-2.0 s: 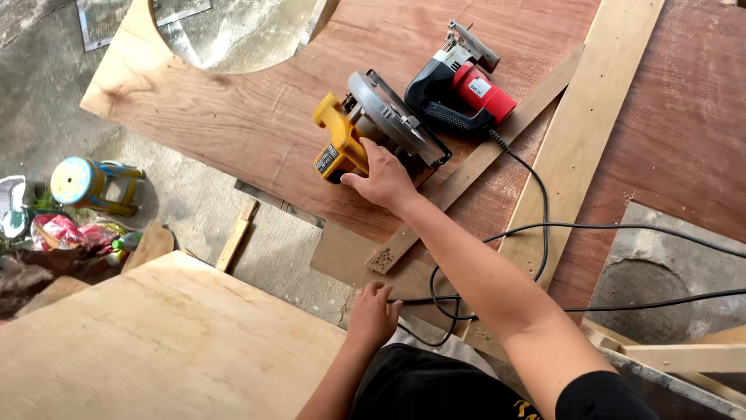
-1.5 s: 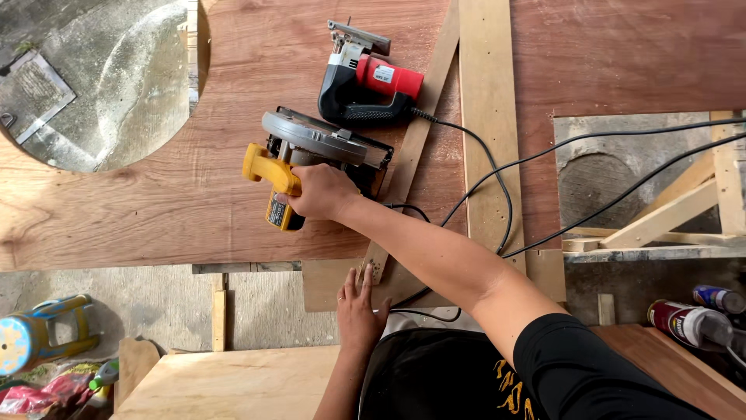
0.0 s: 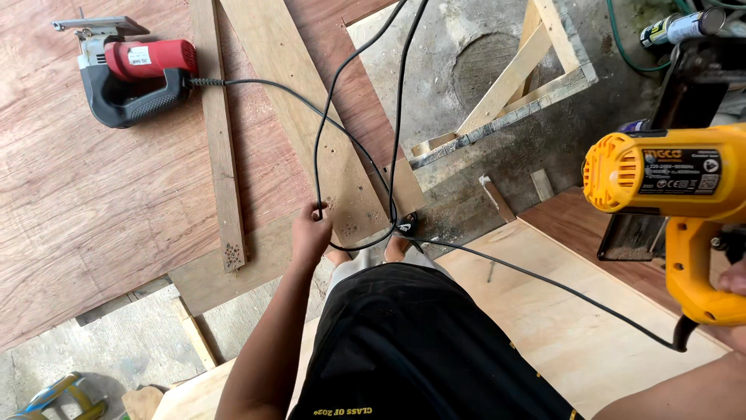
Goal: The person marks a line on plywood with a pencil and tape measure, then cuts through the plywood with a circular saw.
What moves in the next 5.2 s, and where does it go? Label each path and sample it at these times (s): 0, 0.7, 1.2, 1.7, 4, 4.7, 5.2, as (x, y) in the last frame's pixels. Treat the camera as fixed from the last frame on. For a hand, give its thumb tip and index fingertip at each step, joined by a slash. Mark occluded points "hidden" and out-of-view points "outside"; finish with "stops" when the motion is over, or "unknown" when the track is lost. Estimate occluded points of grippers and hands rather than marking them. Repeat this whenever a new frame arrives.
yellow circular saw: (694, 192) (577, 224) (728, 183) hidden (535, 159) (530, 162) (528, 172)
black jigsaw power cord: (338, 243) (249, 233) (329, 206) (351, 180) hidden hidden (449, 48)
left hand: (323, 225)/(329, 208) (122, 186)/(109, 165) (291, 162)/(295, 158) (322, 162)/(320, 155) unknown
right hand: (730, 281)/(741, 278) (600, 219)/(597, 228) outside/(732, 204) unknown

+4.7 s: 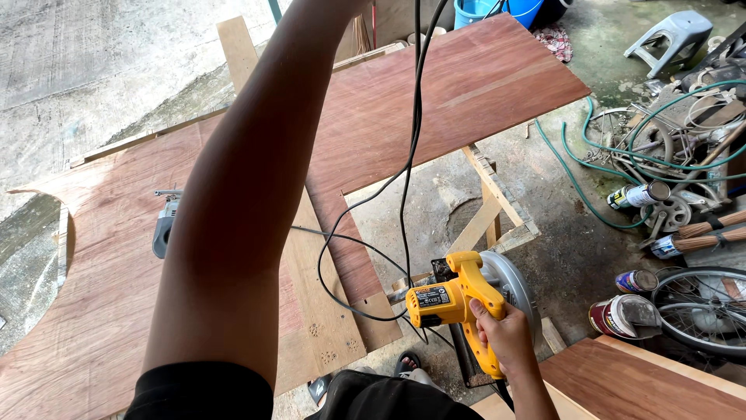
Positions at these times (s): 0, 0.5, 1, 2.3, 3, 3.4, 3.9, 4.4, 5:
yellow circular saw: (472, 303) (472, 311) (467, 313) (577, 346) (467, 287) (459, 277) (467, 287) (466, 285) (491, 329)
black jigsaw power cord: hidden (352, 221) (339, 221) hidden (335, 247) (323, 253) (324, 242) (315, 262) (308, 279)
right hand: (472, 303)/(476, 315) (475, 306)/(480, 324) (470, 309)/(474, 323) (590, 350)/(590, 362) (474, 286)/(479, 301) (459, 274)/(463, 287) (471, 279)/(477, 293) (474, 278)/(479, 288) (494, 325)/(498, 339)

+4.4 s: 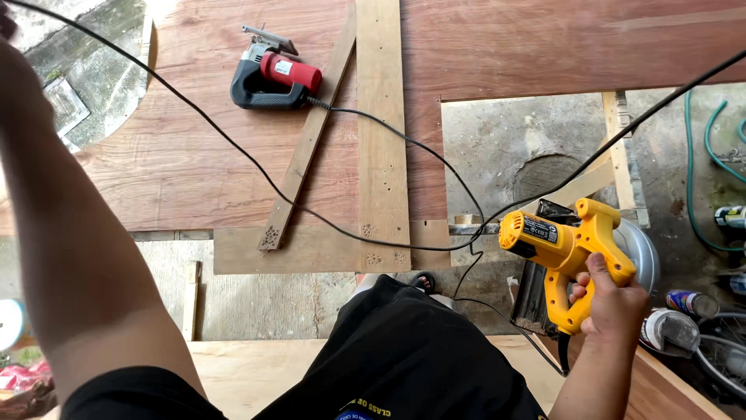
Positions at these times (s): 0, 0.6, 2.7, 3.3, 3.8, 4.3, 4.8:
yellow circular saw: (579, 254) (584, 308) (553, 259) (504, 268) (467, 291) (434, 197) (453, 143)
black jigsaw power cord: (402, 171) (383, 185) hidden (397, 111) (423, 152) (350, 78) (267, 118)
right hand: (595, 252)/(592, 263) (590, 306)/(586, 320) (564, 256)/(564, 263) (514, 263)/(517, 271) (466, 295)/(463, 311) (439, 205)/(441, 225) (453, 145)/(458, 160)

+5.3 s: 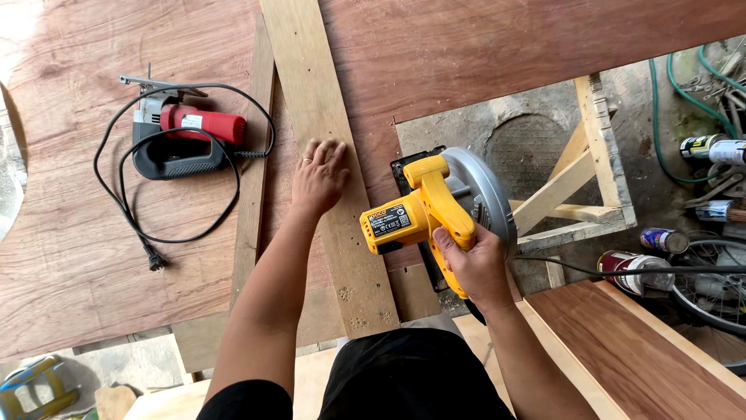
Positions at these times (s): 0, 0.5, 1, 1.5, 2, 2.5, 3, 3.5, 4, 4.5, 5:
yellow circular saw: (436, 215) (410, 244) (420, 312) (430, 350) (421, 346) (417, 332) (414, 316) (393, 265) (373, 205) (361, 160) (354, 146)
left hand: (346, 172)/(344, 147) (337, 153)/(334, 124) (336, 153)/(333, 124) (339, 151)/(337, 124) (338, 150)/(335, 126) (337, 152)/(334, 122) (338, 151)/(334, 121) (336, 150)/(333, 121) (334, 148)/(325, 117) (313, 140)/(325, 120) (316, 139)/(314, 113)
right hand: (435, 229)/(442, 243) (406, 281)/(414, 270) (414, 359)/(422, 352) (416, 407)/(428, 406) (409, 405)/(417, 408) (400, 389)/(414, 392) (394, 369)/(407, 369) (382, 312)/(390, 309) (359, 241)/(368, 243) (343, 188)/(354, 188) (339, 170)/(352, 176)

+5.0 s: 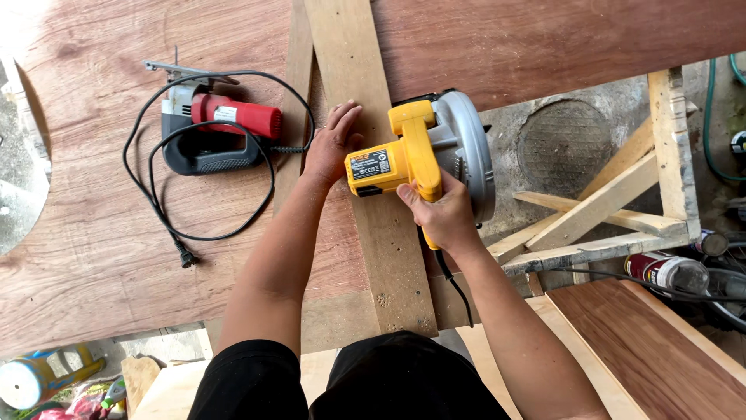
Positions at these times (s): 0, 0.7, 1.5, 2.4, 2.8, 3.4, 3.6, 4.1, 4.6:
yellow circular saw: (420, 159) (405, 152) (439, 148) (429, 144) (419, 132) (405, 131) (408, 149) (411, 152) (415, 148)
left hand: (361, 138)/(361, 109) (359, 121)/(313, 43) (364, 116)/(319, 36) (362, 115)/(317, 35) (351, 92)/(315, 33) stops
right hand: (402, 185)/(415, 192) (404, 188)/(421, 152) (389, 198)/(444, 157) (398, 171)/(432, 142) (402, 167)/(428, 136) (400, 165)/(424, 133) (400, 181)/(426, 151) stops

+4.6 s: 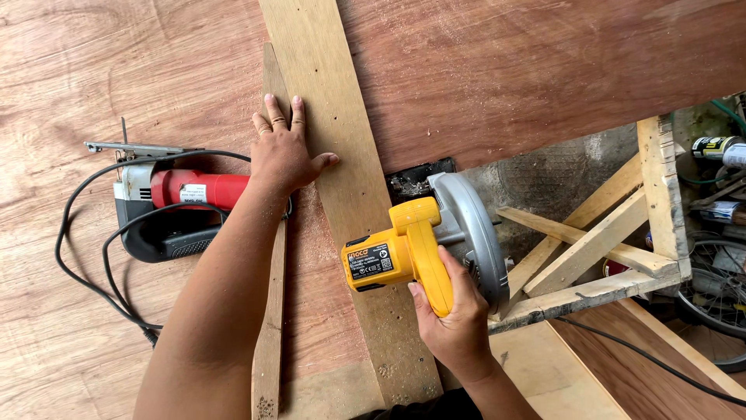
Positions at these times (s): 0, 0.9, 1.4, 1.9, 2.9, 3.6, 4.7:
yellow circular saw: (424, 245) (440, 223) (441, 209) (429, 198) (412, 187) (408, 168) (397, 130)
left hand: (338, 159)/(297, 98) (312, 144)/(303, 100) (315, 143)/(304, 99) (313, 144)/(302, 97) (306, 146)/(295, 98) (305, 145)/(294, 98) (305, 143)/(280, 97)
right hand: (414, 288)/(442, 251) (420, 268)/(445, 227) (419, 250)/(445, 210) (413, 235)/(438, 192) (395, 220)/(422, 176) (391, 201)/(418, 158) (381, 153)/(407, 109)

